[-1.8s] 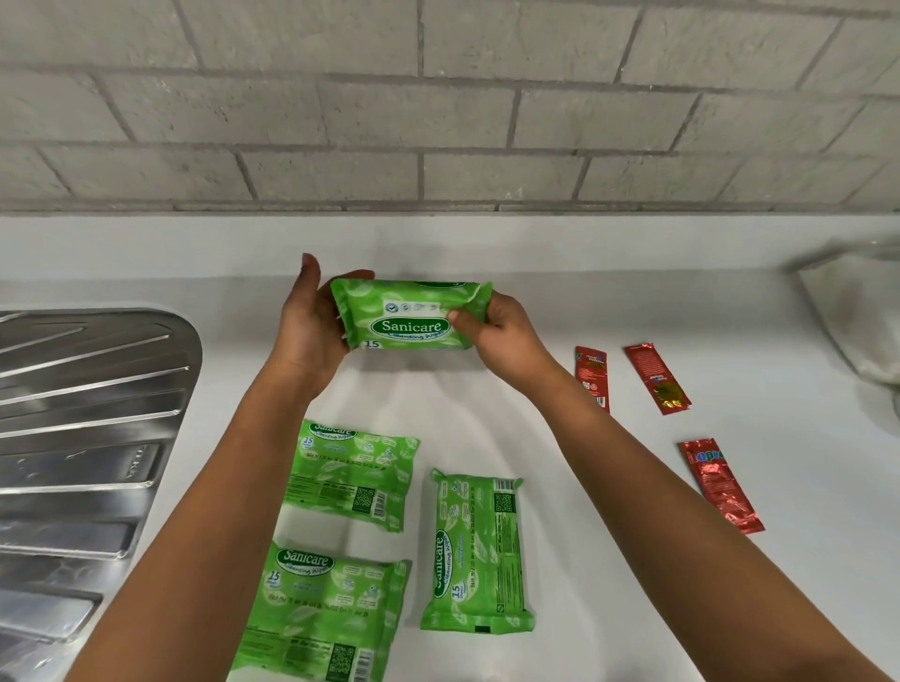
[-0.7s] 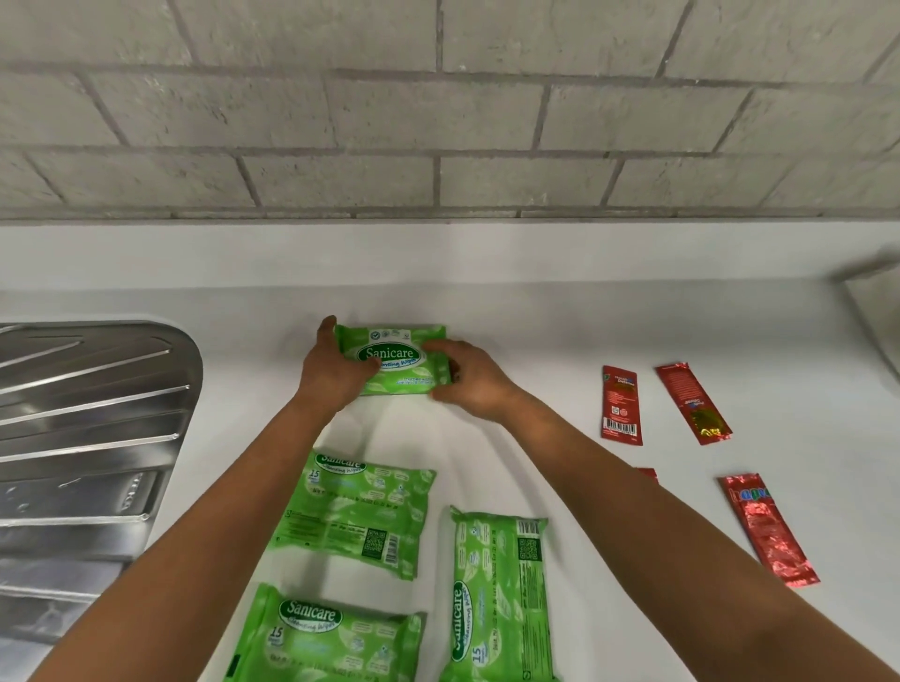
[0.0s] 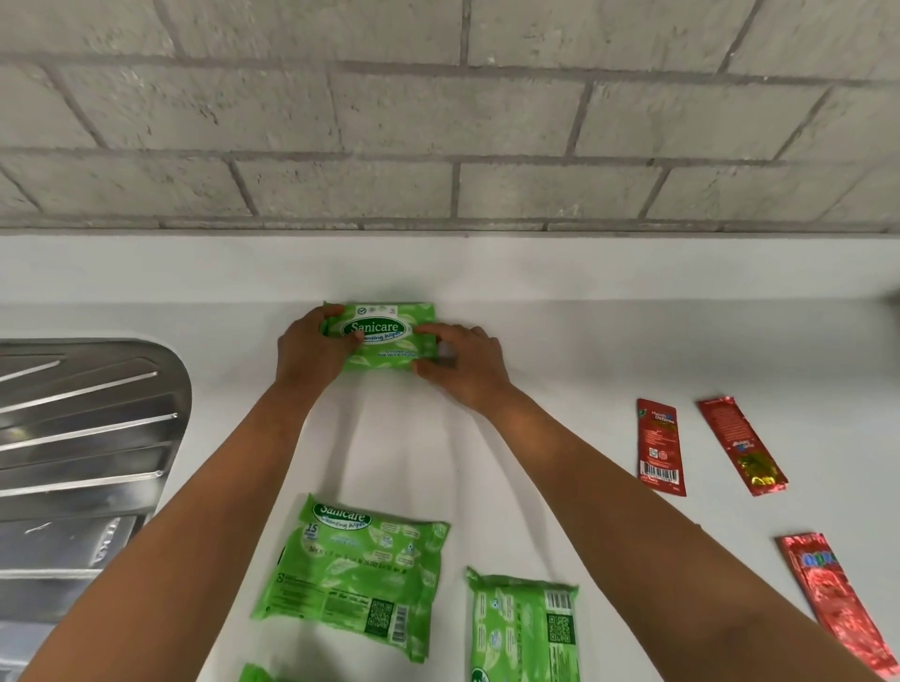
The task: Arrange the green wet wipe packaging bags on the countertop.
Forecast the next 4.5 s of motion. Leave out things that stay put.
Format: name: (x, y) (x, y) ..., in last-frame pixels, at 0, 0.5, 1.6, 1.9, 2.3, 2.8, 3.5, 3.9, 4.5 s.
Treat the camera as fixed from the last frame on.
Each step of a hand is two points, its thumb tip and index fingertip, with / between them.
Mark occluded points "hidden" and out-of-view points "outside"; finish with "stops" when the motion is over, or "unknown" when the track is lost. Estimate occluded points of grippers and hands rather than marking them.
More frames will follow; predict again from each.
green Sanicare wet wipe pack: (381, 335) (374, 322) (357, 338) stops
green Sanicare wet wipe pack: (357, 574) (357, 574) (357, 574) (357, 574) (344, 567) (345, 569) (407, 481) (412, 430) (511, 414)
left hand: (358, 330)/(338, 306) (352, 319)/(315, 307) (321, 381)/(287, 356) (327, 466)/(304, 435) (337, 532)/(298, 497) (345, 533)/(328, 538) (380, 447)/(389, 415) (406, 423)/(397, 386) (493, 500)/(511, 421)
right hand: (412, 361)/(414, 326) (408, 353)/(413, 320) (438, 388)/(448, 365) (399, 504)/(408, 463) (363, 658)/(387, 510) (390, 628)/(393, 506) (461, 520)/(450, 408) (452, 457)/(463, 369) (509, 397)/(503, 377)

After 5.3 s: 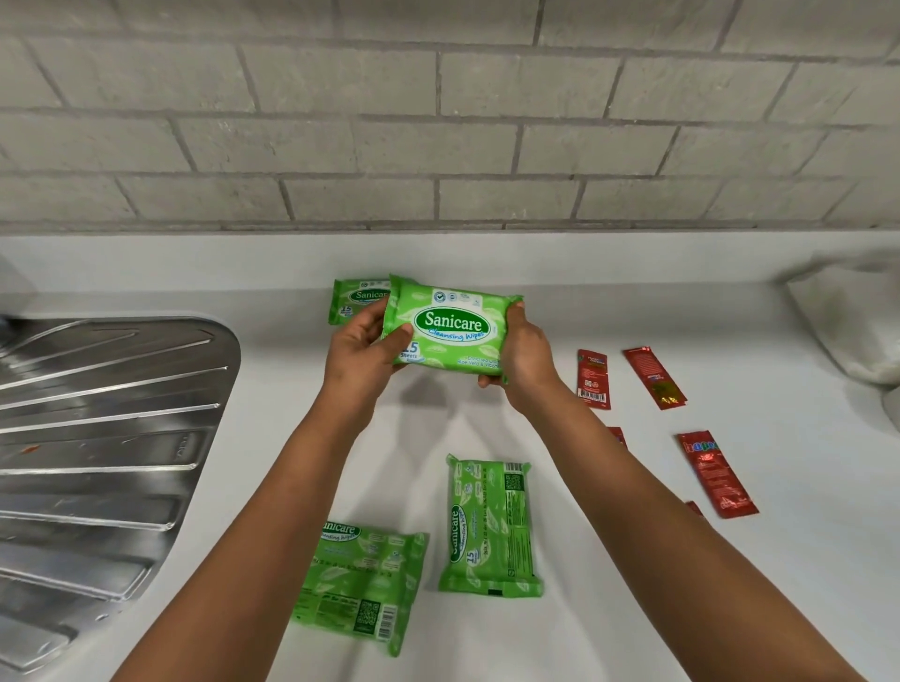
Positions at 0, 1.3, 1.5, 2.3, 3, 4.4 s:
green Sanicare wet wipe pack: (360, 298) (360, 298) (377, 290) (375, 293) stops
green Sanicare wet wipe pack: (450, 328) (450, 298) stops
left hand: (406, 331)/(399, 299) (408, 296)/(407, 273) (363, 324)/(356, 293) (377, 322)/(356, 302) (384, 326)/(360, 300) (387, 324)/(362, 300)
right hand: (513, 303)/(476, 323) (459, 321)/(471, 295) (466, 315)/(467, 300) (459, 316)/(454, 300) (451, 327)/(449, 303) (461, 315)/(452, 304)

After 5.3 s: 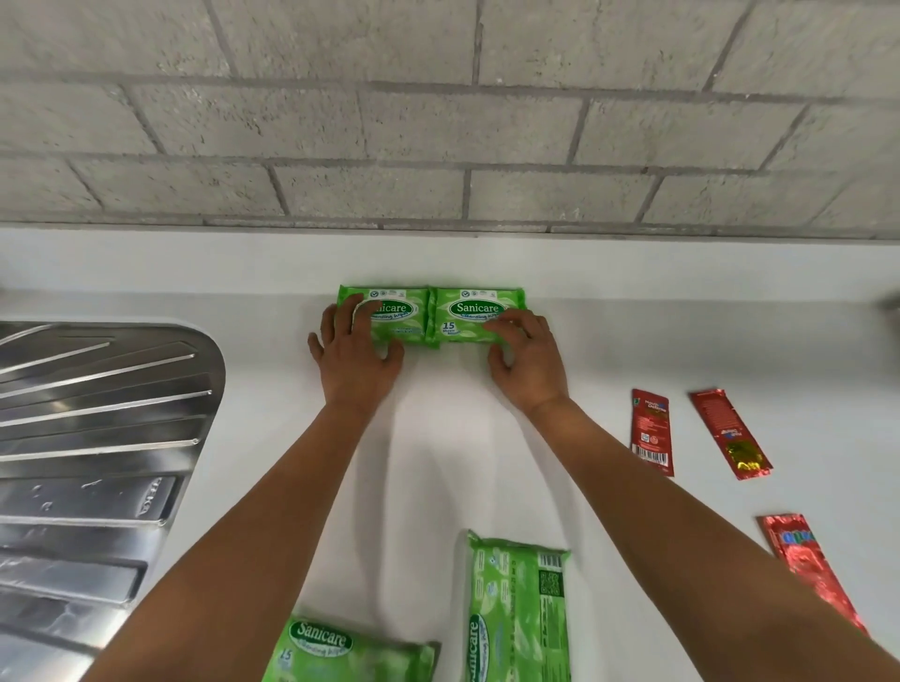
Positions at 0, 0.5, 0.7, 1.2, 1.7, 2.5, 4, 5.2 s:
green Sanicare wet wipe pack: (517, 619) (517, 619) (517, 619) (517, 619) (507, 605) (540, 516) (597, 485) (446, 380)
left hand: (393, 345)/(376, 305) (473, 469)/(466, 434) (491, 534)/(479, 489) (504, 590)/(477, 519) (504, 587)/(473, 536) (530, 506)/(531, 474) (543, 492)/(544, 472) (401, 395)/(371, 348)
right hand: (499, 352)/(489, 328) (553, 440)/(549, 413) (561, 512)/(559, 478) (528, 635)/(549, 517) outside/(530, 531) (572, 499)/(586, 481) (603, 517)/(539, 511) (518, 396)/(512, 378)

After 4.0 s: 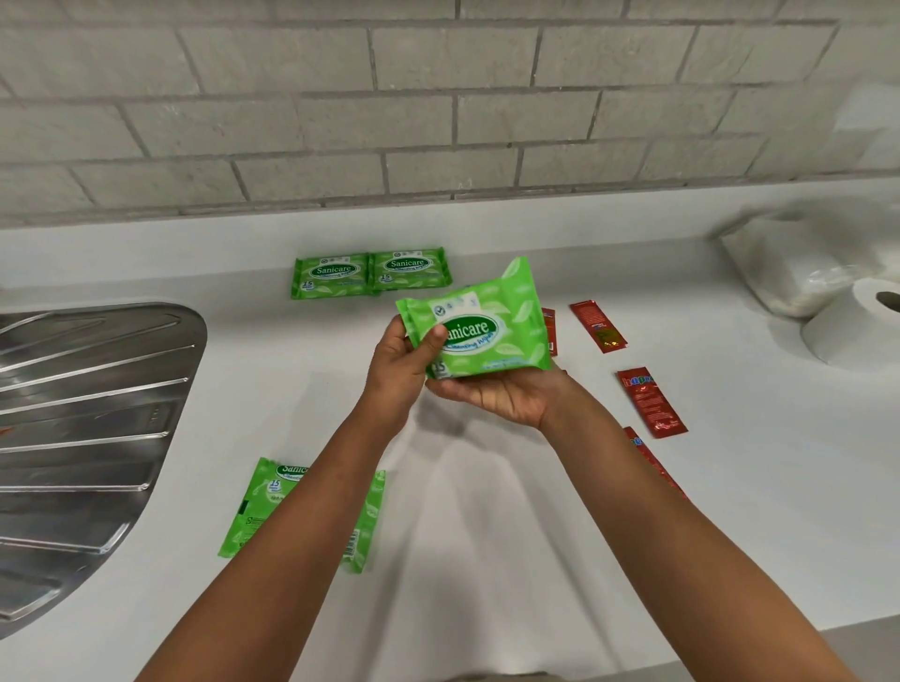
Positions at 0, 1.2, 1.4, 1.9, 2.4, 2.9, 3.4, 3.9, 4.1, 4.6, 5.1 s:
green Sanicare wet wipe pack: (477, 328) (378, 294) (349, 273) (330, 263) stops
left hand: (438, 328)/(437, 316) (343, 301)/(320, 276) (321, 282)/(299, 259) (308, 266)/(290, 246) (306, 261)/(289, 250) (330, 287)/(314, 261) (316, 284)/(315, 266) (316, 286)/(315, 261) (285, 296)/(266, 263) (317, 287)/(304, 267) (314, 287)/(303, 271)
right hand: (468, 323)/(434, 337) (427, 293)/(422, 280) (422, 278)/(417, 270) (400, 309)/(408, 275) (400, 307)/(408, 273) (405, 306)/(414, 274) stops

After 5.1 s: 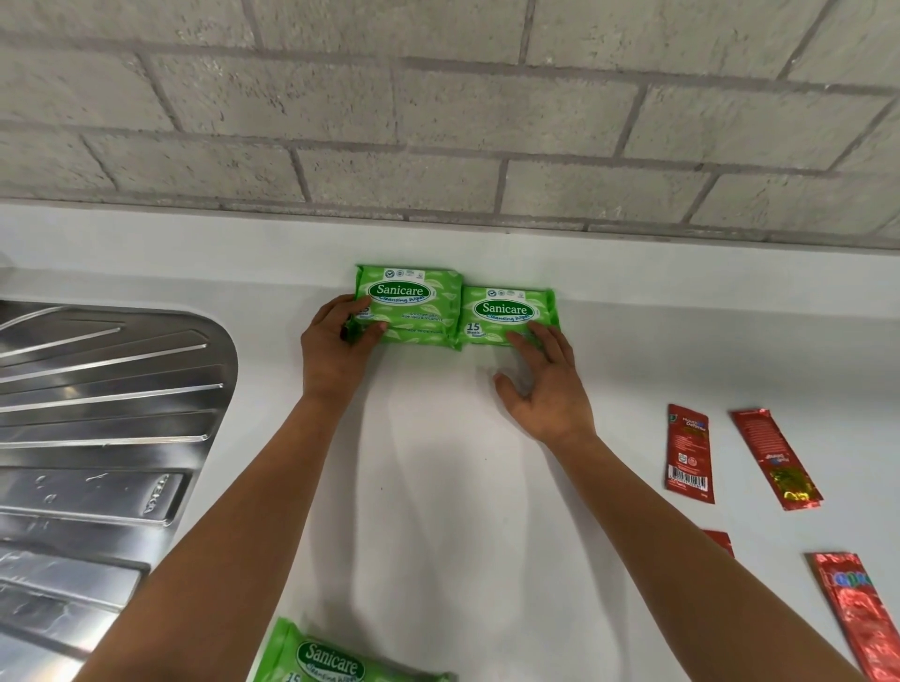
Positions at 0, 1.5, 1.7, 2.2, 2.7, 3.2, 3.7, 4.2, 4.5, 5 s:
green Sanicare wet wipe pack: (337, 661) (337, 661) (337, 661) (337, 661) (337, 661) (337, 661) (338, 669) (365, 594) (438, 487) (531, 403)
left hand: (379, 327)/(368, 304) (391, 336)/(384, 288) (325, 320)/(310, 290) (337, 320)/(349, 303) (324, 388)/(329, 374) (302, 520)/(304, 500) (321, 656)/(262, 603) (355, 585)/(326, 579) (375, 452)/(412, 482) (520, 452)/(559, 477)
right hand: (497, 373)/(510, 329) (498, 374)/(511, 330) (498, 374)/(511, 330) (499, 375)/(510, 332) (502, 455)/(503, 427) (466, 600)/(466, 558) outside/(373, 658) outside/(394, 578) (455, 595)/(478, 467) (496, 493)/(550, 389)

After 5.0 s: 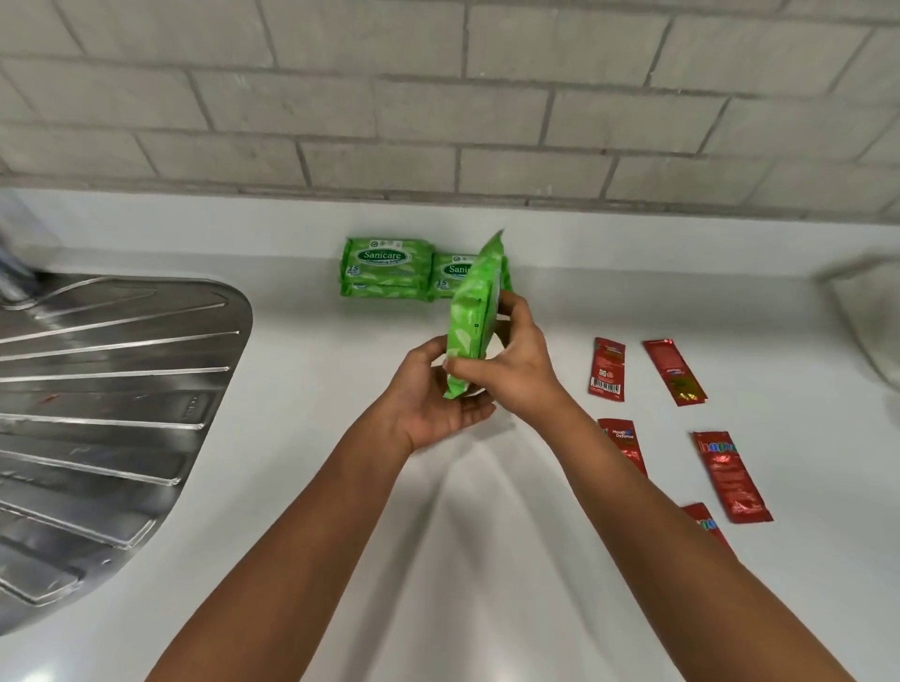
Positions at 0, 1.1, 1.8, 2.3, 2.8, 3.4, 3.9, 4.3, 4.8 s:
green Sanicare wet wipe pack: (475, 312) (472, 300) (478, 256) (471, 268) stops
left hand: (466, 341)/(493, 356) (420, 285)/(441, 268) (377, 274)/(356, 250) (384, 278)/(365, 258) (377, 276)/(350, 253) (377, 273)/(357, 254) (336, 276)/(328, 260) (330, 280)/(331, 264) (372, 268)/(359, 247)
right hand: (447, 363)/(485, 296) (495, 306)/(506, 283) (497, 259)/(502, 247) (492, 266)/(506, 252) (481, 291)/(495, 264) (480, 290)/(487, 266) (493, 279)/(499, 260) (489, 285)/(495, 263) (434, 296)/(429, 265)

